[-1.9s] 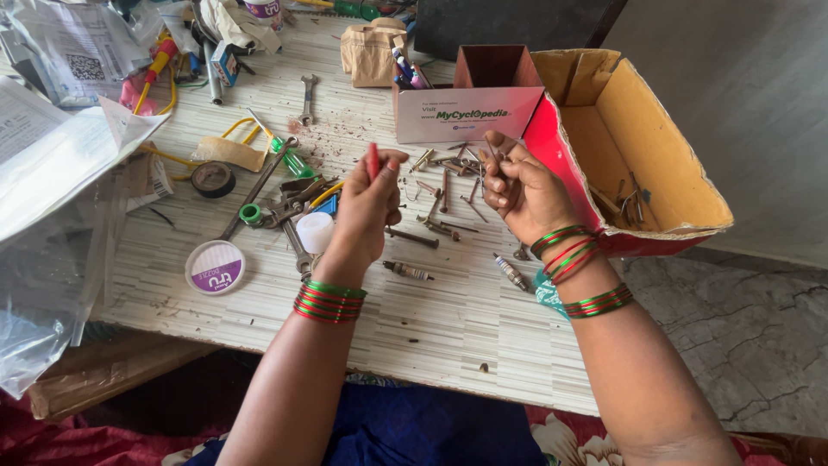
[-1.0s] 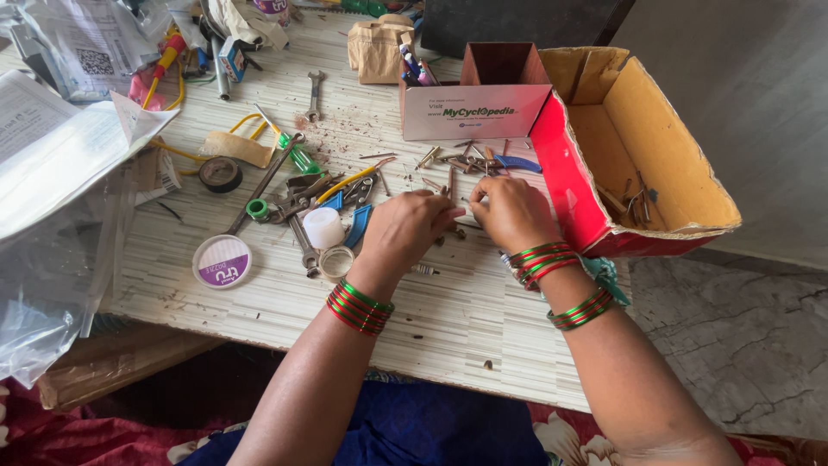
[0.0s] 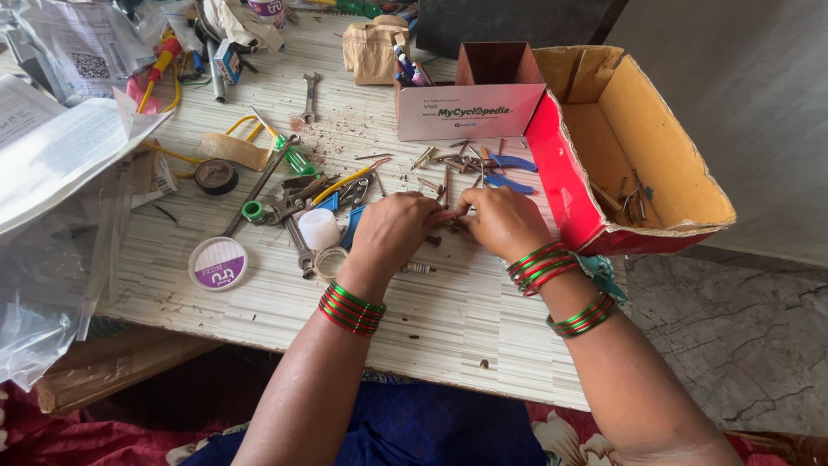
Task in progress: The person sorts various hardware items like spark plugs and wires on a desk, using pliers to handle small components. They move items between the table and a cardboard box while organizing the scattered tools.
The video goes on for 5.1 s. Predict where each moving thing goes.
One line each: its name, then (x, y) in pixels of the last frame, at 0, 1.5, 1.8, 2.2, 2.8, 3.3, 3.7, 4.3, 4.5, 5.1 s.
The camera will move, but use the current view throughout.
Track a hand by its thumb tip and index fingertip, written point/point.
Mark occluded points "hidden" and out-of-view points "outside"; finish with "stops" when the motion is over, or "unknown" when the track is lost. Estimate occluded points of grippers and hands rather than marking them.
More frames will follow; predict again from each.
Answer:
red stick-shaped tool: (442, 216) (420, 185) (426, 200) (432, 224) (357, 147) (364, 161) (392, 170) (397, 172) (408, 176) (350, 156)
long dark pointed bolt: hidden hidden hidden hidden hidden (486, 188) (398, 265) stops
bunch of bolts and nails: (421, 238) (421, 238) (421, 238) (407, 212) (386, 176) (378, 169) (398, 178) (404, 180) (415, 186) (377, 186)
bunch of rusty screws and bolts: hidden hidden hidden (518, 170) (510, 176) (504, 181) hidden hidden hidden hidden
left hand: (450, 216)/(433, 217) (436, 188)/(414, 192) (445, 211)/(426, 205) (443, 250)/(427, 230) (375, 152)/(383, 160) (398, 162)/(389, 169) (419, 177)/(407, 183) (425, 181)/(417, 184) (436, 190)/(434, 184) (367, 145)/(377, 168)
right hand: (466, 221)/(461, 212) (443, 223)/(440, 214) (468, 180)/(465, 176) (525, 147)/(512, 161) (456, 208)/(441, 202) (501, 154)/(495, 152) (455, 191)/(447, 186) (442, 200)/(440, 198) (437, 197)/(429, 194) (469, 190)/(454, 176)

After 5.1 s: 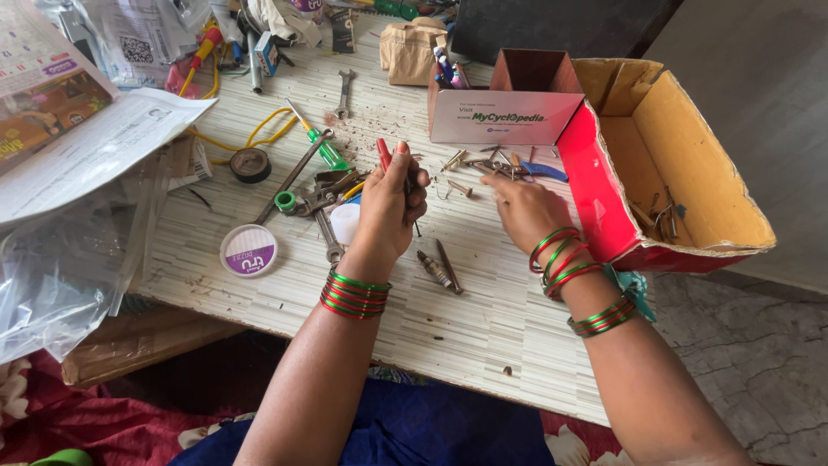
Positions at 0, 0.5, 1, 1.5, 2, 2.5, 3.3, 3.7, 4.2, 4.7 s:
red stick-shaped tool: (384, 154) (392, 158) (398, 159) (423, 164) (404, 163) (401, 145) (417, 141) (620, 82) hidden hidden
spark plug: (435, 269) (435, 269) (435, 269) (435, 269) (435, 269) (435, 269) (476, 221) hidden hidden hidden
long dark pointed bolt: (448, 265) (448, 265) (448, 265) (448, 265) (461, 273) (575, 249) hidden hidden hidden hidden
bunch of bolts and nails: (411, 185) (412, 185) (415, 185) (424, 205) (419, 168) (419, 152) (439, 183) (654, 140) (675, 202) (643, 203)
bunch of rusty screws and bolts: hidden hidden hidden hidden hidden (530, 224) (492, 232) (671, 162) (681, 208) (655, 215)
left hand: (402, 145)/(410, 168) (415, 153)/(418, 169) (426, 160)/(427, 173) (436, 162)/(435, 191) (441, 167)/(429, 179) (434, 145)/(432, 158) (448, 143)/(454, 161) (647, 88)/(637, 101) (702, 131)/(665, 147) (697, 85)/(683, 94)
right hand: (499, 196)/(484, 181) (479, 203)/(471, 191) (470, 215)/(466, 209) (441, 203)/(441, 189) (450, 268)/(465, 257) (517, 190)/(507, 207) (475, 190)/(471, 224) (691, 95)/(661, 123) (690, 149)/(673, 175) (691, 154)/(674, 143)

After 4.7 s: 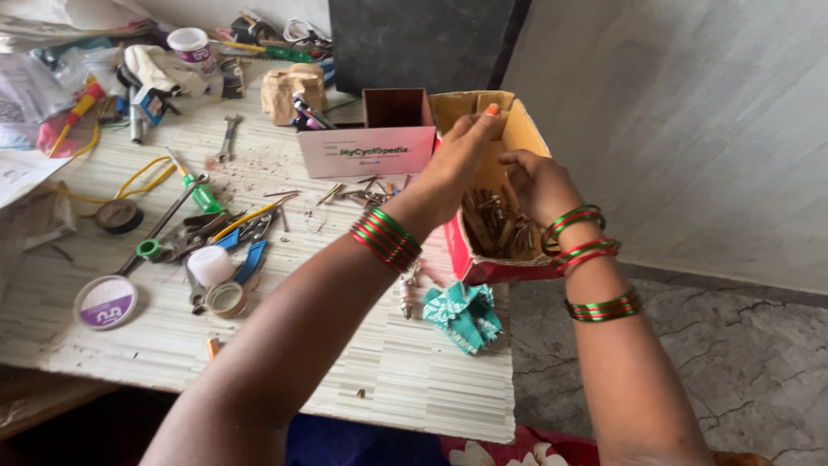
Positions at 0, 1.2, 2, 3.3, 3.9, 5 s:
blue-handled pliers: (403, 202) (403, 202) (403, 202) (403, 202) (346, 197) (265, 185)
left hand: (490, 113)/(496, 119) (307, 214)/(321, 190) (321, 203)/(330, 184) (286, 221)/(298, 215) (286, 192)/(293, 147) (280, 198)/(280, 185)
right hand: (512, 170)/(503, 161) (353, 220)/(356, 195) (390, 178)/(379, 171) (353, 223)/(331, 213) (365, 211)/(364, 187) (344, 233)/(346, 228)

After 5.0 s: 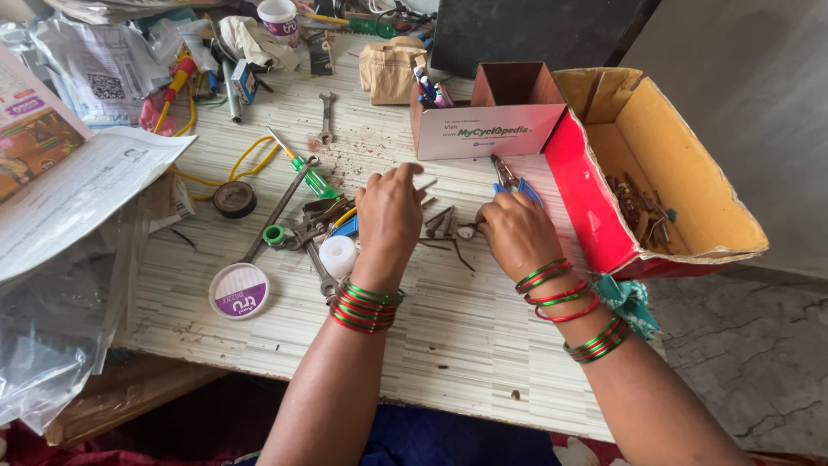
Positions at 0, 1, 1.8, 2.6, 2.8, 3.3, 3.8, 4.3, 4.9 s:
bunch of thin nails and screws: hidden (415, 202) (398, 178) (419, 204) (422, 203) (405, 176) (437, 209) (444, 200) (444, 210)
bunch of thin nails: hidden hidden (514, 200) (486, 240) (493, 230) (512, 202) hidden hidden hidden
left hand: (417, 190)/(417, 175) (427, 212)/(412, 206) (397, 161)/(400, 158) (419, 206)/(407, 206) (417, 200)/(407, 202) (399, 159)/(404, 162) (452, 206)/(438, 205) (437, 206)/(431, 209) (433, 206)/(426, 215)
right hand: (483, 227)/(486, 222) (477, 229)/(478, 223) (525, 181)/(513, 185) (488, 234)/(492, 231) (488, 231)/(491, 228) (512, 190)/(505, 195) (477, 208)/(475, 213) (493, 240)/(491, 234) (491, 238)/(492, 232)

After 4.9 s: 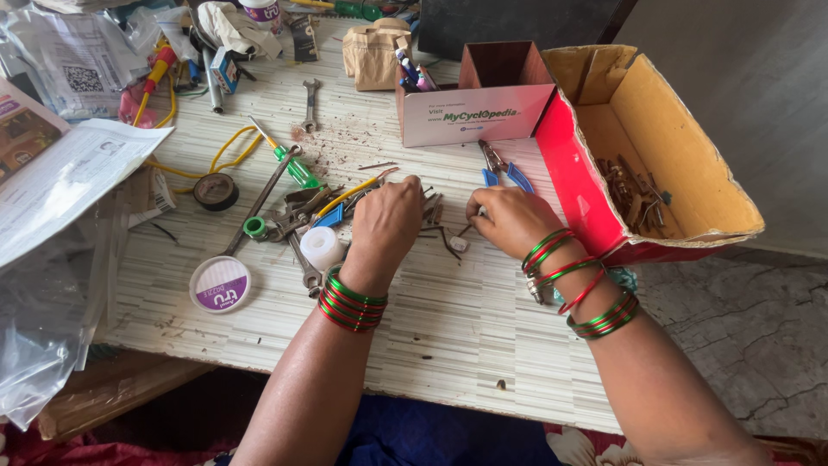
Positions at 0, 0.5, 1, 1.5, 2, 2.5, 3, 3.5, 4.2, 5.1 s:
bunch of thin nails and screws: (426, 194) (410, 182) (395, 170) (403, 178) (411, 186) (419, 194) (422, 199) (416, 195) (407, 192) (371, 166)
bunch of thin nails: hidden (469, 231) hidden hidden hidden (510, 173) (468, 198) (441, 214) (500, 194) (489, 222)
small pale pink piece: (458, 243) (450, 244) (444, 245) (459, 267) stops
left hand: (415, 191)/(408, 199) (423, 168)/(420, 161) (413, 167)/(415, 170) (424, 203)/(413, 201) (429, 206)/(415, 204) (426, 204)/(408, 202) (425, 209)/(413, 206) (419, 204)/(410, 198) (427, 195)/(414, 191) (395, 153)/(395, 153)
right hand: (474, 223)/(475, 217) (469, 245)/(461, 236) (460, 233)/(448, 233) (478, 240)/(465, 244) (467, 227)/(464, 222) (518, 156)/(513, 163) (447, 204)/(444, 203) (457, 219)/(449, 209) (489, 173)/(480, 177) (488, 210)/(484, 221)

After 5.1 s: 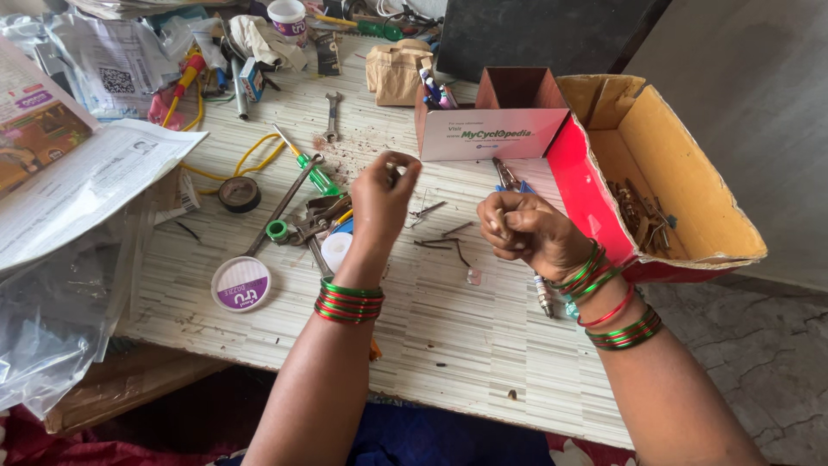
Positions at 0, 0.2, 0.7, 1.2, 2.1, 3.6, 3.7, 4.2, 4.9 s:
bunch of thin nails and screws: (395, 173) (421, 197) hidden hidden (419, 201) (399, 168) (395, 168) (391, 181) (412, 183)
bunch of thin nails: (511, 230) hidden hidden hidden (528, 170) (438, 203) (443, 203) (469, 202) (509, 201)
left hand: (419, 162)/(418, 162) (435, 199)/(425, 188) (418, 195)/(405, 183) (416, 205)/(406, 203) (441, 199)/(431, 192) (404, 152)/(404, 118) (396, 151)/(401, 123) (380, 137)/(390, 155) (450, 178)/(440, 190)
right hand: (511, 219)/(505, 230) (497, 239)/(487, 243) (485, 206)/(484, 201) (444, 206)/(434, 201) (535, 167)/(525, 170) (455, 206)/(445, 197) (457, 203)/(453, 202) (429, 231)/(436, 224) (500, 170)/(498, 176)

